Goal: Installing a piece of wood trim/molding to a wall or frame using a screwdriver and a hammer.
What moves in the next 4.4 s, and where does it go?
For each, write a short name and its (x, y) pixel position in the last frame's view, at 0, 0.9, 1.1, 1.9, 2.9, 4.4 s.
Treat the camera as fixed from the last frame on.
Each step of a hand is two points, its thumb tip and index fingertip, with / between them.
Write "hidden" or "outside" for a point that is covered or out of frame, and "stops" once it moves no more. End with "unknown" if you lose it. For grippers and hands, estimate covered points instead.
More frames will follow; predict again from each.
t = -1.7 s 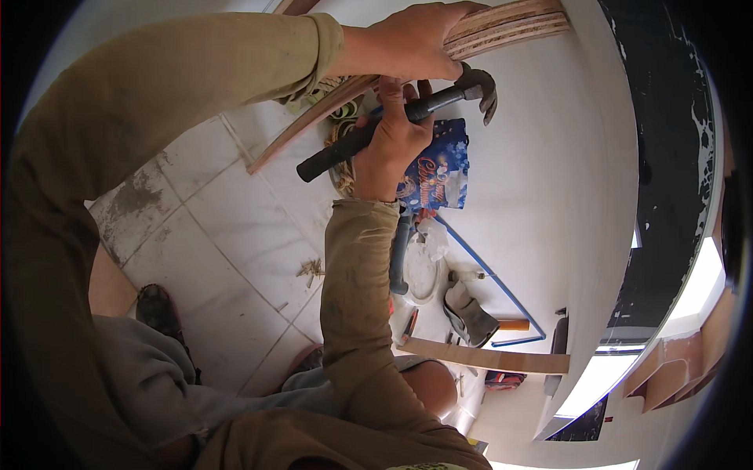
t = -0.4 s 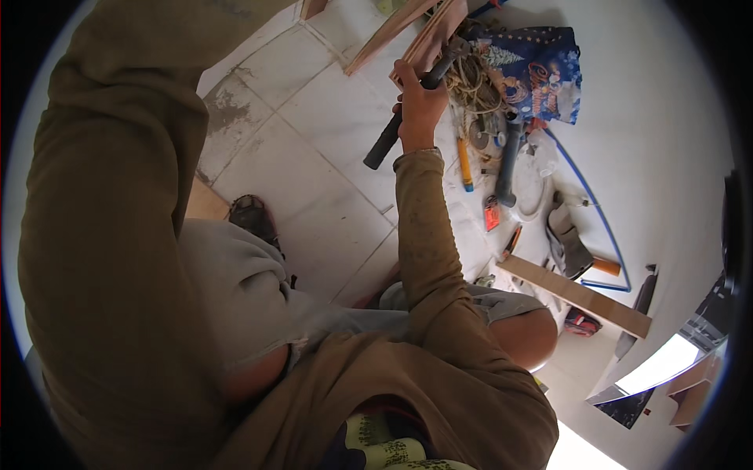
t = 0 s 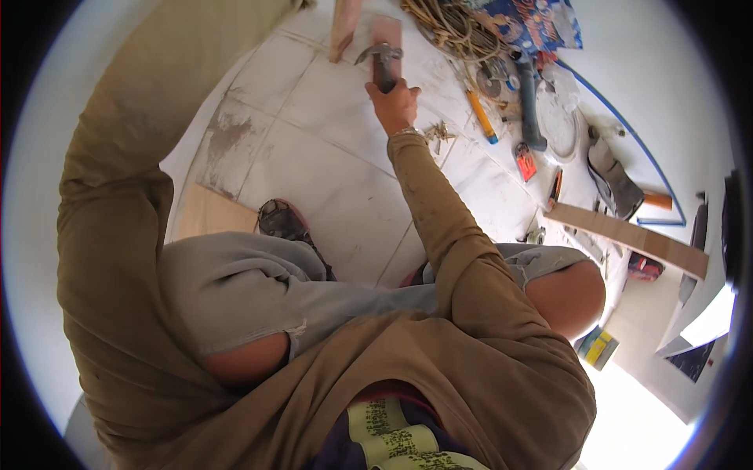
claw hammer with black handle: (384, 68) (369, 154) (333, 156) (283, 68) (281, 73) (280, 96)
short reddish plywood piece: (386, 42) (372, 58) stops
long wood trim strip: (346, 21) (338, 25) (336, 26) outside (359, 0) outside
left hand: outside (425, 86)/(418, 85) (321, 158)/(315, 145) (290, 71)/(287, 65) (288, 75)/(289, 74) (285, 96)/(283, 91)
right hand: (362, 85)/(389, 84) (364, 167)/(374, 157) (331, 154)/(338, 155) outside outside outside

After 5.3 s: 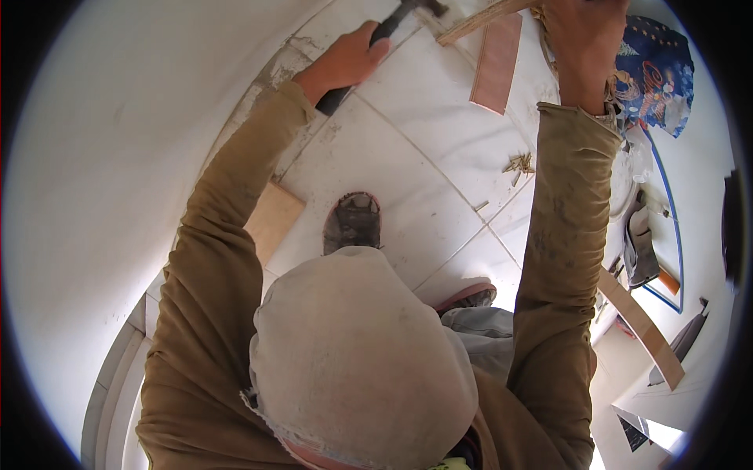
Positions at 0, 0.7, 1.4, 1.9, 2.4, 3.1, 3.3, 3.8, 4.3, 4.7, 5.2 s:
claw hammer with black handle: (379, 38) (381, 41) (391, 51) (405, 139) (339, 70) (367, 61) (375, 77) (400, 133) (472, 200) stops
short reddish plywood piece: (497, 63) (497, 63) (497, 63) (497, 63) (497, 63) (497, 63) (497, 63) (497, 63) (497, 63) (515, 33) (589, 83)
long wood trim strip: (506, 9) (512, 10) (509, 14) (490, 11) outside outside (546, 15) (602, 93) stops
small tape measure: hidden hidden hidden hidden hidden hidden hidden (570, 287) (554, 284) (569, 291) (619, 207)
left hand: (391, 42)/(381, 34) (390, 47)/(382, 34) (398, 52)/(388, 50) (397, 122)/(384, 109) (367, 62)/(355, 44) (392, 49)/(381, 41) (387, 69)/(377, 62) (378, 112)/(354, 95) (439, 100)/(476, 103) (494, 56)/(537, 71) (599, 234)/(617, 176)
right hand: outside outside outside (513, 131)/(520, 121) outside unknown

